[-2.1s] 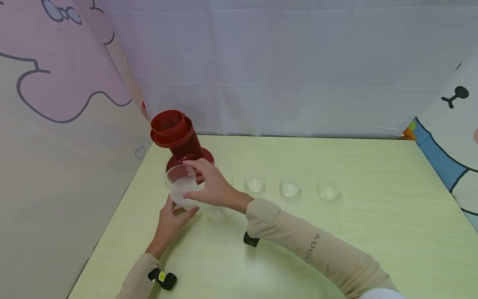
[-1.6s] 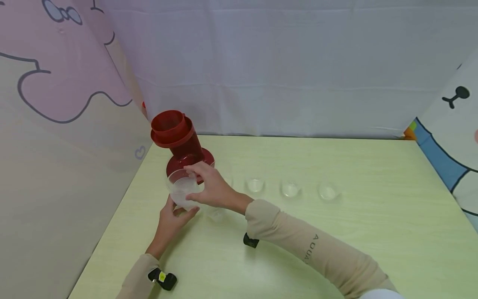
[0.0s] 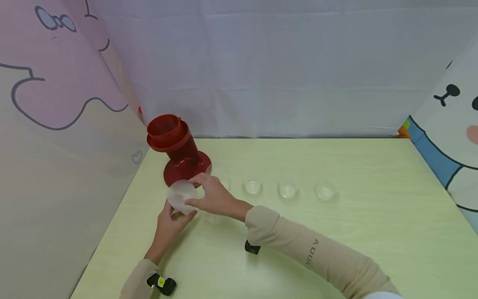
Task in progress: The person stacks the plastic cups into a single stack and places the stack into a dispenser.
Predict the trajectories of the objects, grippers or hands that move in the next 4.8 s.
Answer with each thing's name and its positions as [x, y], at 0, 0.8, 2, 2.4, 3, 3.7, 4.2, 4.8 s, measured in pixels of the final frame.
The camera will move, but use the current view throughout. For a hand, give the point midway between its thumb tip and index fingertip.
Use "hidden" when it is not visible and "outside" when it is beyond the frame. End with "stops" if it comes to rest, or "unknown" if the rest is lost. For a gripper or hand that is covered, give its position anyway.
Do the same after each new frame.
clear plastic cup: [212, 217] [212, 217] [212, 217] [212, 217] [215, 211] [217, 210] [217, 210] [218, 206]
right hand: [185, 193] [187, 194] [203, 203] [207, 204] [212, 208] [212, 211] [215, 211] [217, 207]

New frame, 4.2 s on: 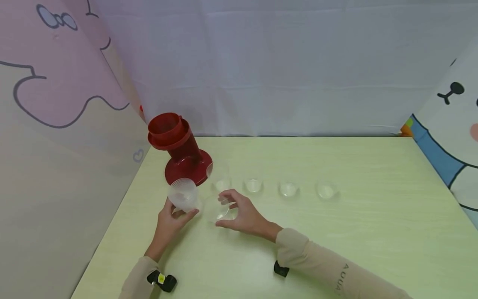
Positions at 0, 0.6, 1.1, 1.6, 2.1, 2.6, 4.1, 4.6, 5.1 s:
clear plastic cup: [217, 208] [218, 205] [218, 202] [217, 198] [215, 194] [213, 190] [205, 182] [199, 179] [194, 178]
right hand: [216, 209] [217, 205] [217, 203] [216, 198] [214, 194] [212, 191] [204, 183] [200, 181] [195, 179]

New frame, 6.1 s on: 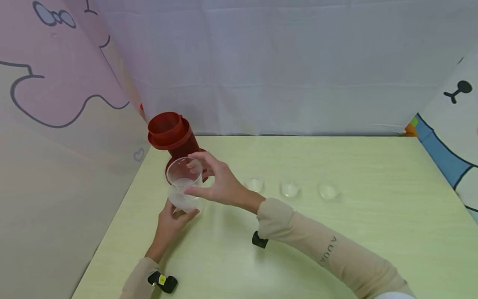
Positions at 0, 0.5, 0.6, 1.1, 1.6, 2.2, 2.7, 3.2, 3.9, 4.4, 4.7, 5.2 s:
clear plastic cup: [184, 175] [181, 175] [181, 175] [178, 175] [176, 179] [178, 183] [179, 186] [181, 189] [183, 191] stops
right hand: [186, 174] [181, 174] [181, 174] [177, 173] [175, 176] [177, 180] [178, 184] [180, 186] [181, 187] stops

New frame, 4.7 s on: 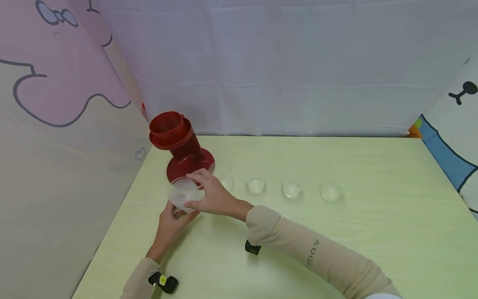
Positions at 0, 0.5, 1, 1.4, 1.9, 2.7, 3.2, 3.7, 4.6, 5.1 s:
right hand: [183, 190] [183, 189] [186, 190] [193, 188] [204, 187] [214, 189] [220, 189] [223, 187] [222, 175] [220, 173]

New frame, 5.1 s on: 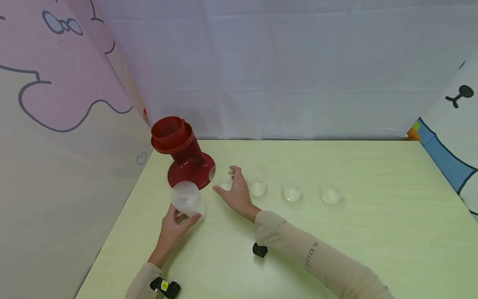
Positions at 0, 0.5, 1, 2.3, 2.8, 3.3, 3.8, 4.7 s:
clear plastic cup: [222, 179] [222, 179] [220, 181] [219, 179] [218, 180] [220, 180] [218, 177] [214, 172]

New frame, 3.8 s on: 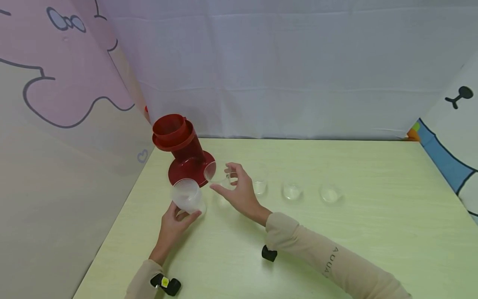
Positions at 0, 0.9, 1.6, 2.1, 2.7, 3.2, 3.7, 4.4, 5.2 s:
clear plastic cup: [219, 174] [215, 169] [211, 167] [210, 166] [208, 165] [204, 166] [202, 166] [195, 166] [187, 170]
right hand: [217, 174] [214, 170] [211, 167] [210, 166] [209, 164] [205, 163] [202, 163] [196, 164] [188, 168]

